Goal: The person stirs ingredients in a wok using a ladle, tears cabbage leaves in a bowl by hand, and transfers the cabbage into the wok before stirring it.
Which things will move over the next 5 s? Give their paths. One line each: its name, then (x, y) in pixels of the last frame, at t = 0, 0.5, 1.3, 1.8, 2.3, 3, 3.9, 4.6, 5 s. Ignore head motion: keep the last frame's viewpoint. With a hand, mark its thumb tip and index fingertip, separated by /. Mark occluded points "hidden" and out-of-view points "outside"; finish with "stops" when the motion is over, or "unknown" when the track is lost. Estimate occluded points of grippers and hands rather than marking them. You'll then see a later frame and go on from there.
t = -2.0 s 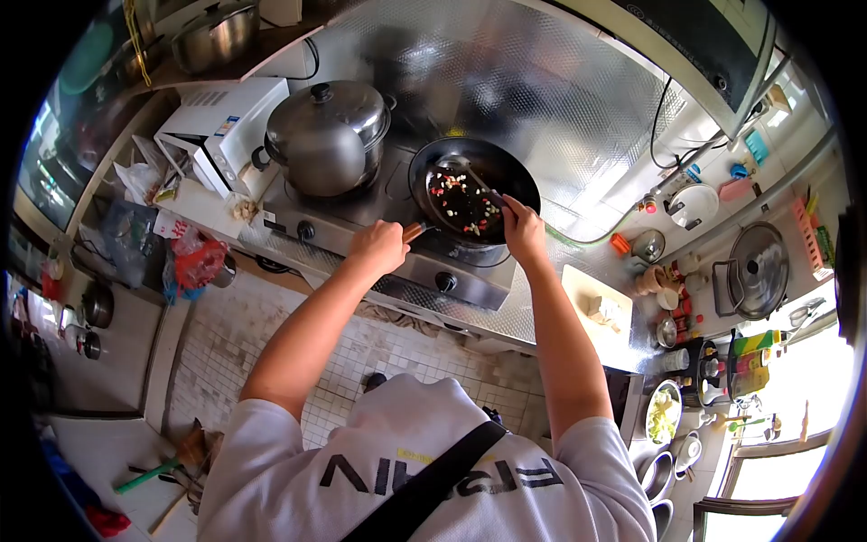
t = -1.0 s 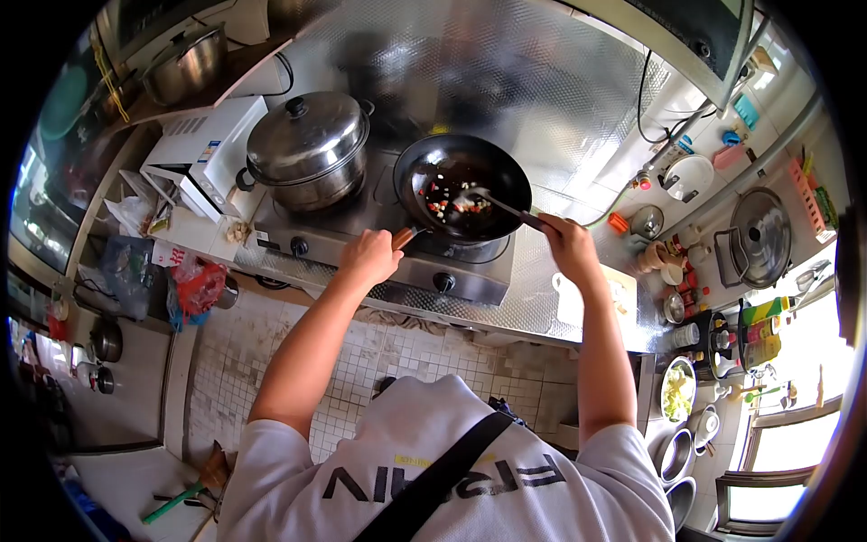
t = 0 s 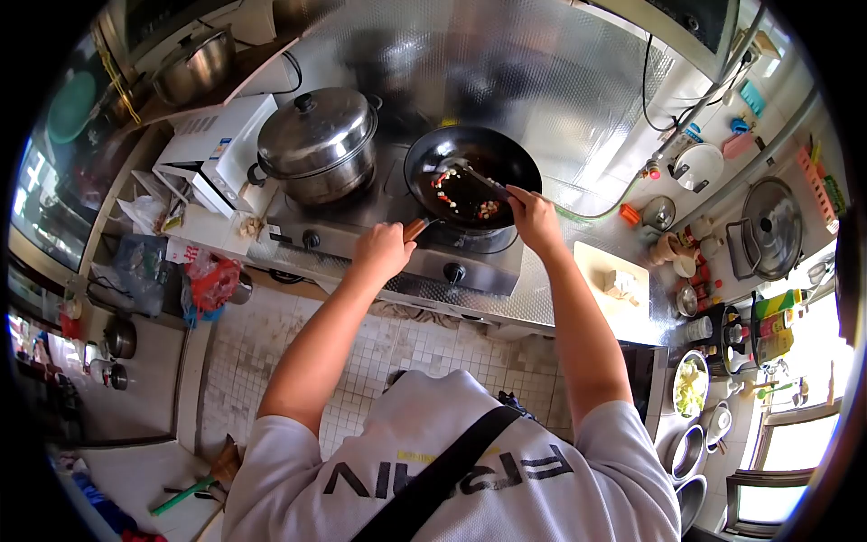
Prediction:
metal ladle with purple handle: (485, 180) (521, 196) (498, 191) (514, 209) (493, 180) (516, 188) (499, 186) (491, 178) (531, 211)
left hand: (412, 247)/(399, 239) (453, 277)/(448, 270) (462, 257)/(455, 251) (406, 253)/(394, 239) stops
right hand: (512, 200)/(510, 188) (555, 222)/(554, 211) (528, 215)/(526, 201) (563, 223)/(556, 211) (523, 202)/(521, 190) (551, 207)/(549, 195) (528, 201)/(527, 193) (522, 199)/(522, 188) (578, 222)/(574, 212)

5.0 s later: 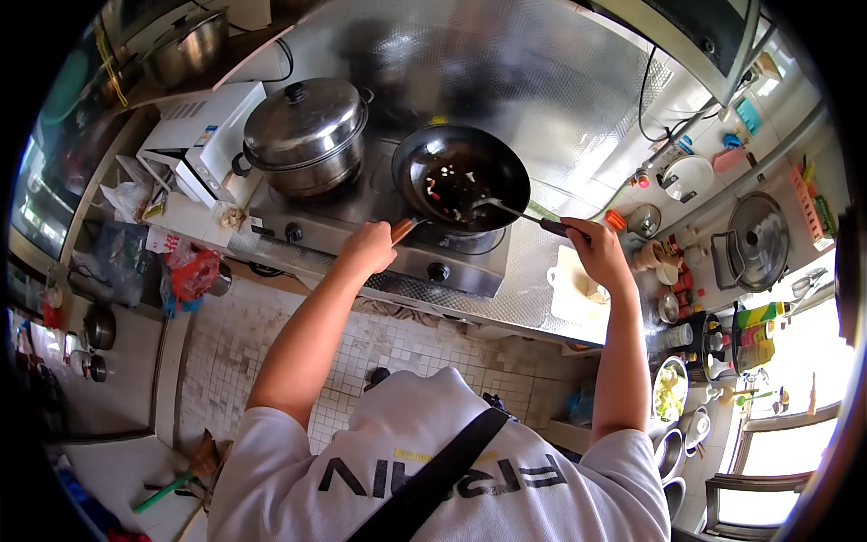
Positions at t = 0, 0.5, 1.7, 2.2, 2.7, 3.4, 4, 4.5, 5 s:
metal ladle with purple handle: (522, 215) (501, 188) (501, 203) (513, 204) (490, 182) (480, 193) (489, 177) (495, 197) (508, 203)
left hand: (391, 253)/(383, 242) (392, 254)/(381, 241) (438, 277)/(433, 269) (438, 277)/(439, 270) (445, 242)/(436, 235) (397, 249)/(377, 241) (398, 251)/(377, 246) (396, 248)/(380, 241) (428, 252)/(416, 236)
right hand: (569, 229)/(565, 218) (533, 205)/(532, 197) (548, 224)/(547, 216) (563, 224)/(560, 215) (522, 207)/(522, 197) (517, 214)/(516, 204) (517, 200)/(517, 191) (530, 226)/(532, 218) (526, 240)/(529, 226)

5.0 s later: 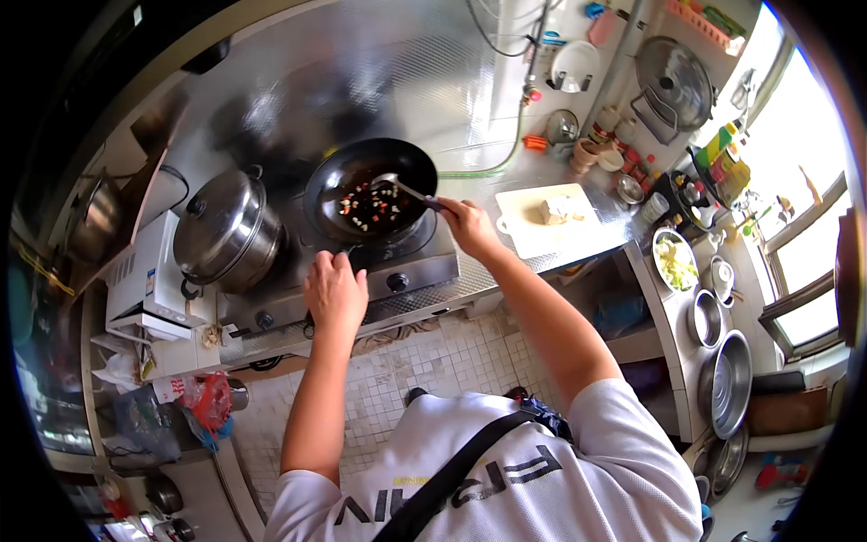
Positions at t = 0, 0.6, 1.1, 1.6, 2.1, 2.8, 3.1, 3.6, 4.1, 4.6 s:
metal ladle with purple handle: (410, 191) (477, 197) hidden hidden hidden hidden hidden hidden hidden hidden
left hand: (363, 274)/(346, 267) (590, 348)/(582, 345) (649, 266)/(643, 266) (675, 255)/(682, 246) (681, 253)/(675, 257) (685, 251)/(680, 258) (680, 251)/(674, 254) stops
right hand: (444, 212)/(440, 199) (607, 322)/(605, 318) (685, 310)/(681, 312) (684, 260)/(688, 249) (687, 248)/(681, 252) (689, 249)/(681, 257) (685, 251)/(680, 258) (694, 245)/(693, 260) (687, 246)/(682, 254) (688, 248)/(683, 255)

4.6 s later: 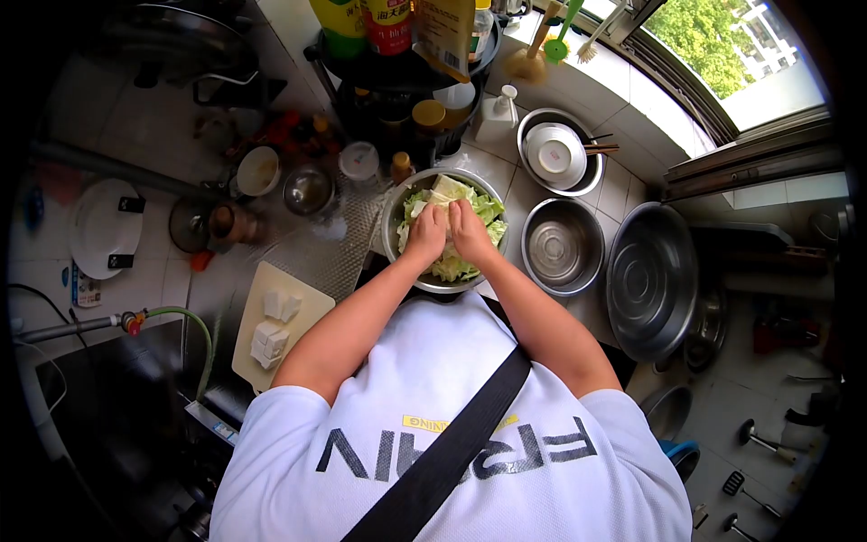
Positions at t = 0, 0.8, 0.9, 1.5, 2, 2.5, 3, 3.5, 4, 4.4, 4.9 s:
left hand: (440, 204)/(439, 212) (446, 203)/(448, 220) (443, 204)/(450, 225) (439, 200)/(448, 216) (445, 196)/(443, 213) (444, 210)/(442, 220) (456, 214)/(445, 214) (448, 206)/(447, 218) (444, 207)/(444, 217) (454, 223)/(444, 228) (443, 217)/(446, 222)
right hand: (450, 204)/(452, 211) (454, 209)/(446, 216) (455, 213)/(448, 222) (447, 217)/(445, 224) (453, 211)/(449, 214) (459, 212)/(449, 218) (461, 211)/(448, 212) (456, 219)/(447, 215) (456, 212)/(453, 223) (469, 213)/(458, 226) (462, 201)/(457, 208)

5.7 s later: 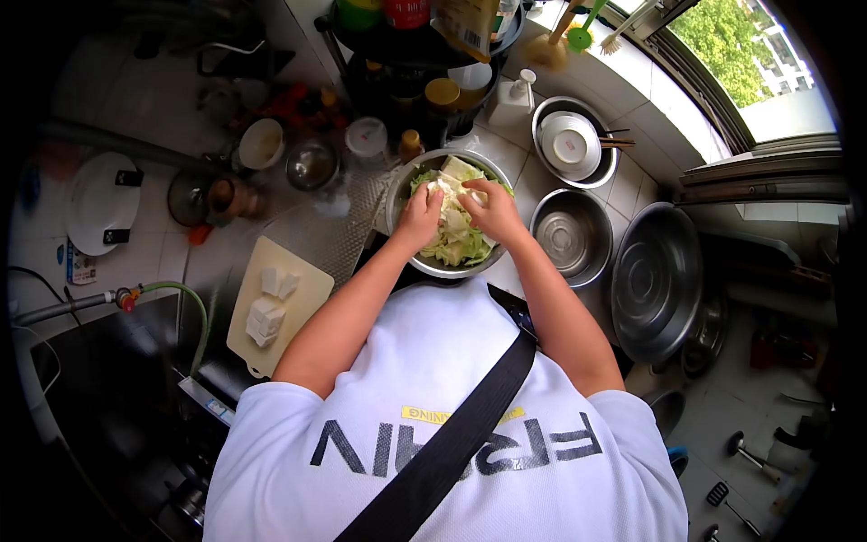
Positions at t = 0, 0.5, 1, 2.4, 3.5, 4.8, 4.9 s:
pale green cabbage leaves: (452, 205) (453, 213) (429, 204) (460, 206) (453, 203) (450, 220) (447, 217)
left hand: (440, 189)/(442, 191) (421, 206)/(408, 195) (413, 203)/(408, 185) (460, 192)/(454, 199) (432, 177)/(436, 188) (432, 243)/(417, 229) (385, 280)/(369, 274)
right hand: (463, 197)/(465, 189) (491, 232)/(494, 206) (431, 205)/(431, 189) (475, 188)/(461, 198) (470, 183)/(461, 197) (478, 184)/(469, 208) (476, 185)/(467, 206)

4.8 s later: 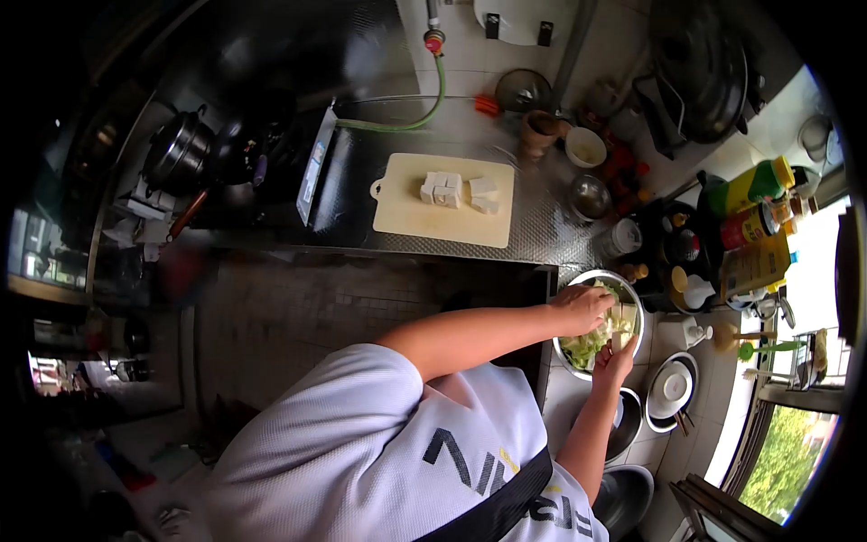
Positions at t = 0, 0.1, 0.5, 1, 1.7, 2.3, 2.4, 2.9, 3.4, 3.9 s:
pale green cabbage leaves: (612, 327) (606, 324) (602, 319) (593, 314) (611, 328) (614, 329) stops
left hand: (600, 320)/(606, 305) (563, 295)/(563, 281) (273, 235)/(269, 239) (266, 221)/(263, 234) (621, 326)/(601, 319) (621, 321)/(612, 323) (624, 320)/(615, 321) (623, 321)/(617, 316) (628, 308)/(618, 308) (622, 315)/(610, 324)
right hand: (639, 335)/(618, 337) (639, 334)/(620, 335) (632, 328)/(616, 324) (622, 318)/(604, 315) (624, 328)/(615, 330) (628, 323)/(612, 320) (630, 324)/(615, 317) (629, 321)/(614, 322) (640, 327)/(630, 336) (636, 327)/(627, 328)

